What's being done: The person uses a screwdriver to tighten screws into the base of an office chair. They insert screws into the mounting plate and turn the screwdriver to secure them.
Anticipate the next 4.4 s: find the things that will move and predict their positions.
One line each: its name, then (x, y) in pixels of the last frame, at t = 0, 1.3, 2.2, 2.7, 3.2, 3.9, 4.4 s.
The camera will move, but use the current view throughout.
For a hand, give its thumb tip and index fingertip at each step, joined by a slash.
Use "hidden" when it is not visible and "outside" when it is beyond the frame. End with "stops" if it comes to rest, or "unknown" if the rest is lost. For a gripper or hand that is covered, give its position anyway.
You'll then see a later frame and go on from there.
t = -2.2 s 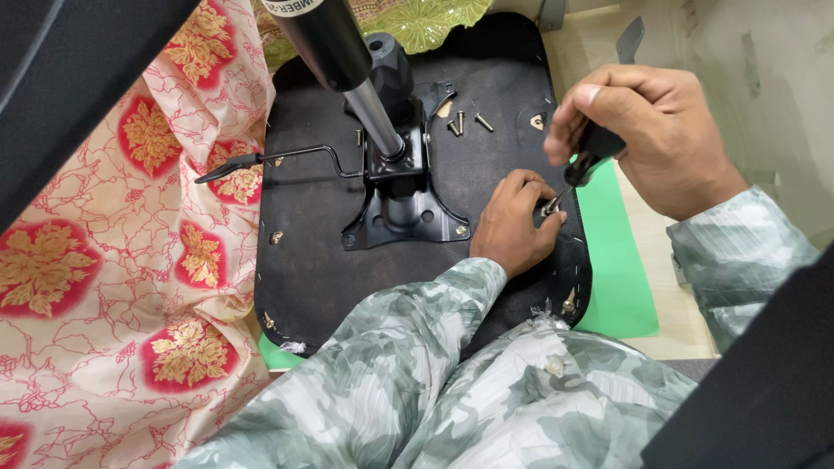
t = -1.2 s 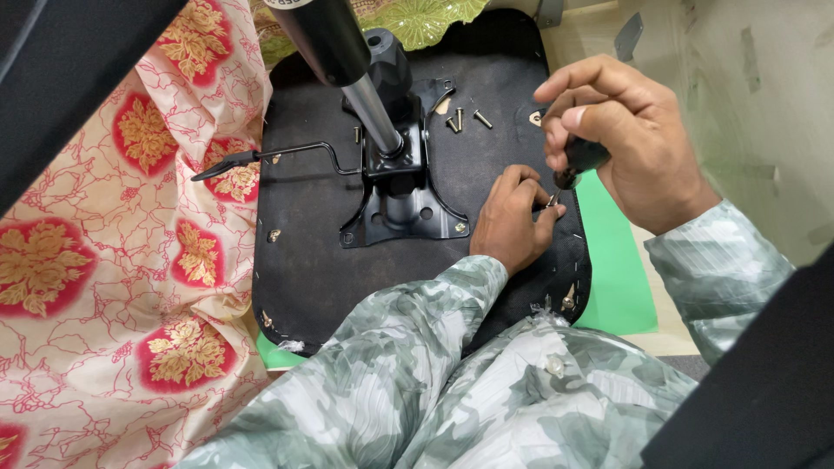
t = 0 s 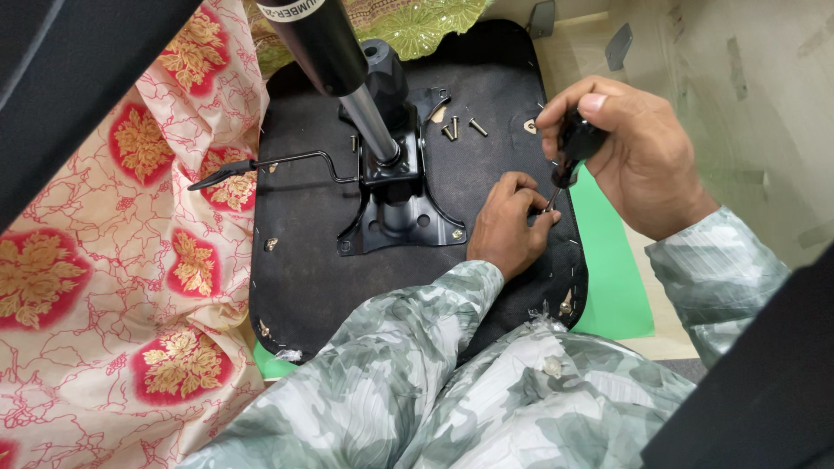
right hand: (598, 102)/(552, 123) (583, 98)/(551, 123) (587, 93)/(562, 109) (586, 108)/(580, 112) (601, 84)/(580, 115) (585, 108)/(549, 133) (568, 122)/(557, 127)

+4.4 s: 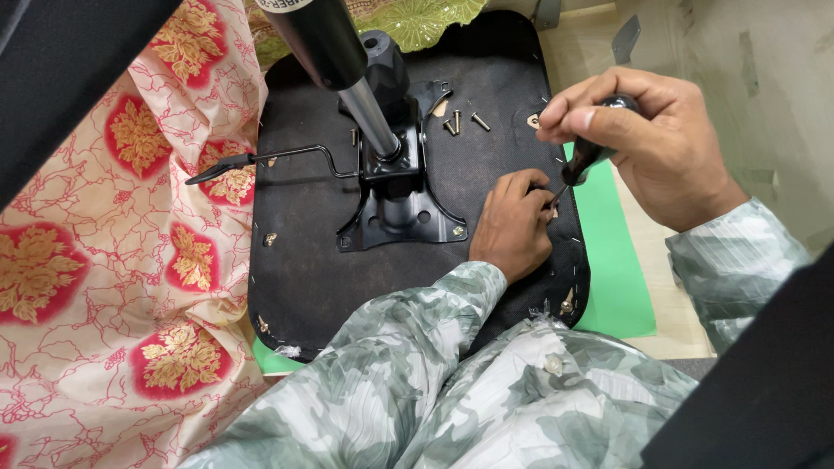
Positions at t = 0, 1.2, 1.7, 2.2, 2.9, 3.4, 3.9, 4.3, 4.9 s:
black-handled screwdriver: (582, 156) (559, 162) (572, 150) (561, 153) (561, 159) (564, 163) (570, 166) (556, 155) (571, 159)
right hand: (583, 115)/(572, 120) (548, 119)/(539, 133) (586, 80)/(547, 111) (576, 98)/(552, 119) (551, 105)/(541, 130) (555, 119)/(537, 102) (547, 116)/(530, 105) (563, 114)/(539, 124) (566, 114)/(540, 136)

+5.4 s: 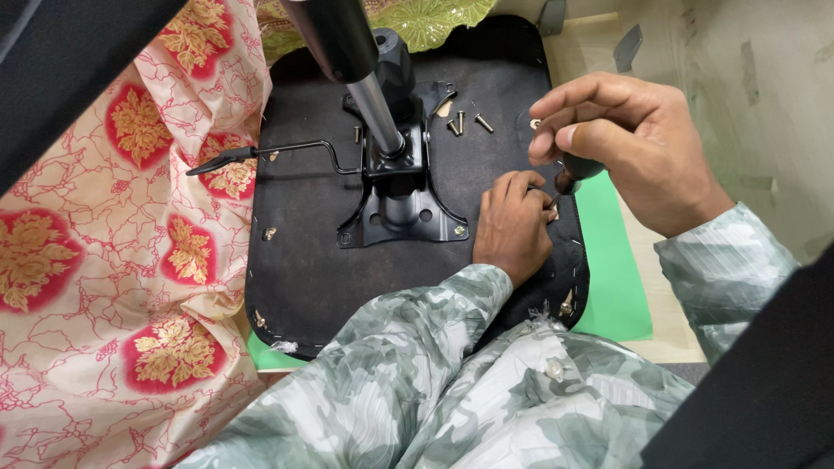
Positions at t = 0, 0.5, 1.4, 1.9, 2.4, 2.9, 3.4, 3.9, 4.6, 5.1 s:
black-handled screwdriver: (573, 171) (577, 156) (572, 171) (565, 169) (576, 159) (586, 160) (583, 152) (581, 171) (583, 177) (592, 170)
right hand: (571, 133)/(543, 118) (595, 118)/(552, 125) (560, 140)/(557, 137) (555, 129)/(548, 144) (571, 99)/(557, 127) (585, 109)/(565, 140) (593, 132)/(561, 122) (559, 131)/(573, 143) (581, 132)/(572, 149) (587, 110)/(560, 140)

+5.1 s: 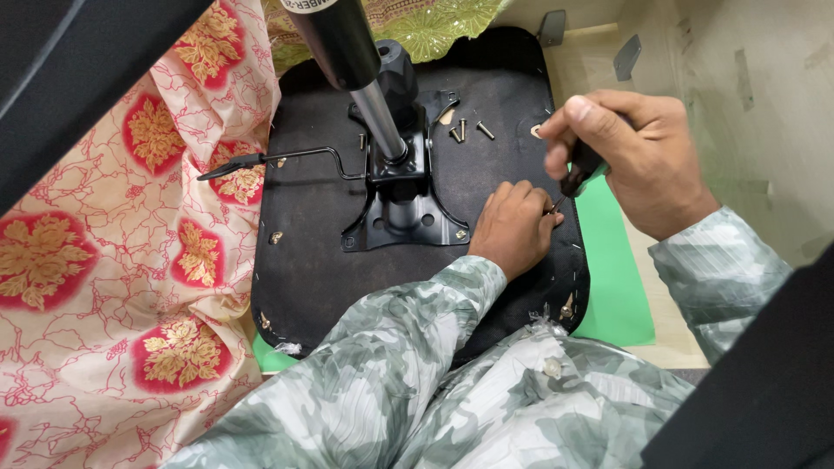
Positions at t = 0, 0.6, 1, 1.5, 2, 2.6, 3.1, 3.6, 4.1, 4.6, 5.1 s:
black-handled screwdriver: (582, 167) (557, 166) (568, 174) (571, 156) (580, 169) (589, 134) (564, 167) (563, 178) (574, 174) (505, 249) (497, 264)
metal screw: (553, 211) (553, 212) (556, 216) (558, 214) (558, 216) (558, 216) (556, 218) (546, 213) (536, 208) stops
left hand: (561, 220)/(547, 215) (559, 221)/(550, 211) (559, 222)/(555, 209) (559, 219)/(555, 209) (556, 220)/(555, 211) (556, 221)/(554, 212) (554, 224)/(553, 212) (556, 225)/(556, 219) (522, 249)/(531, 226) (411, 290)/(415, 275) (350, 261)/(321, 233)
right hand: (576, 108)/(552, 138) (544, 133)/(539, 137) (550, 142)/(539, 143) (586, 94)/(558, 134) (571, 116)/(598, 127) (557, 93)/(557, 136) (557, 121)/(545, 142) (565, 116)/(554, 153) (548, 159)/(561, 143) (517, 181)/(515, 197) (498, 207)/(497, 218)

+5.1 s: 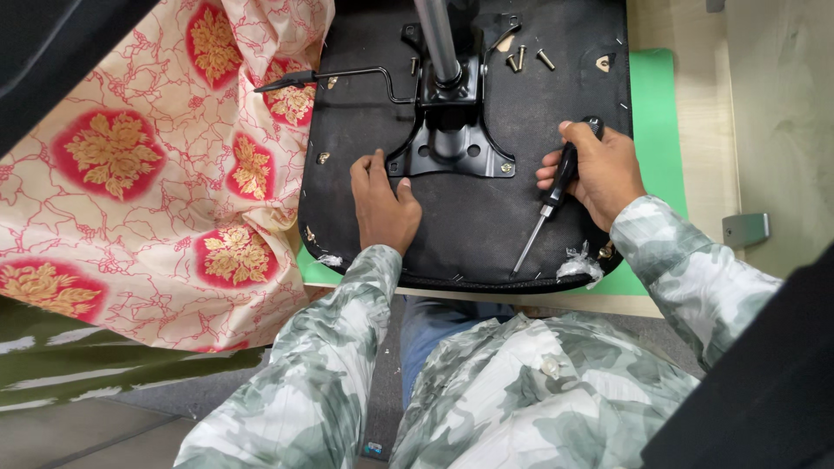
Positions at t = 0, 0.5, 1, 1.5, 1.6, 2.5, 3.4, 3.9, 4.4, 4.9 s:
black-handled screwdriver: (556, 189) (559, 180) (552, 189) (553, 180) (553, 176) (617, 127) (482, 189) (449, 211) (456, 211) (408, 119)
metal screw: (545, 59) (545, 59) (545, 59) (545, 59) (545, 59) hidden hidden (423, 138) (425, 152) hidden
black star-shaped chair leg base: (52, 50) (52, 50) (52, 50) (52, 50) (52, 50) (52, 50) (52, 50) (148, 18) outside outside
left hand: (405, 180)/(378, 149) (401, 172)/(386, 149) (399, 167)/(388, 145) (412, 169)/(400, 143) (413, 168)/(400, 143) (405, 167)/(409, 151) (393, 167)/(396, 142) (398, 157)/(400, 130) (407, 135)/(414, 127) (431, 20)/outside
right hand: (565, 125)/(563, 139) (559, 120)/(556, 135) (515, 129)/(529, 130) (511, 126)/(534, 94) (515, 125)/(534, 97) (576, 44)/(582, 41) (444, 109)/(447, 96) (416, 142)/(424, 130) (435, 130)/(447, 128) (426, 14)/(461, 15)

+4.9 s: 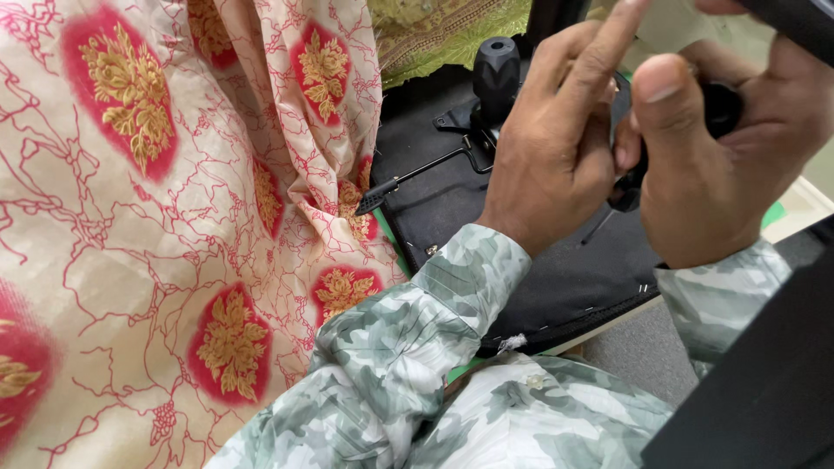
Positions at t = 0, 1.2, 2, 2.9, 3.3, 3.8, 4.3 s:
black-handled screwdriver: (639, 180) (555, 271) (550, 276) (563, 260) (554, 275) (545, 279) (540, 280)
black star-shaped chair leg base: (798, 21) (147, 80) (147, 80) (147, 80) hidden hidden hidden
left hand: (609, 99)/(625, 14) (472, 225)/(477, 212) (480, 221)/(482, 217) (481, 218)/(479, 215) (480, 219)/(479, 214) (481, 218)/(478, 213) (485, 234)/(486, 220)
right hand: (686, 89)/(667, 86) (542, 188)/(529, 200) (494, 220)/(494, 225) (502, 210)/(508, 218) (479, 222)/(494, 219) (480, 225)/(491, 228) (480, 223)/(493, 225)

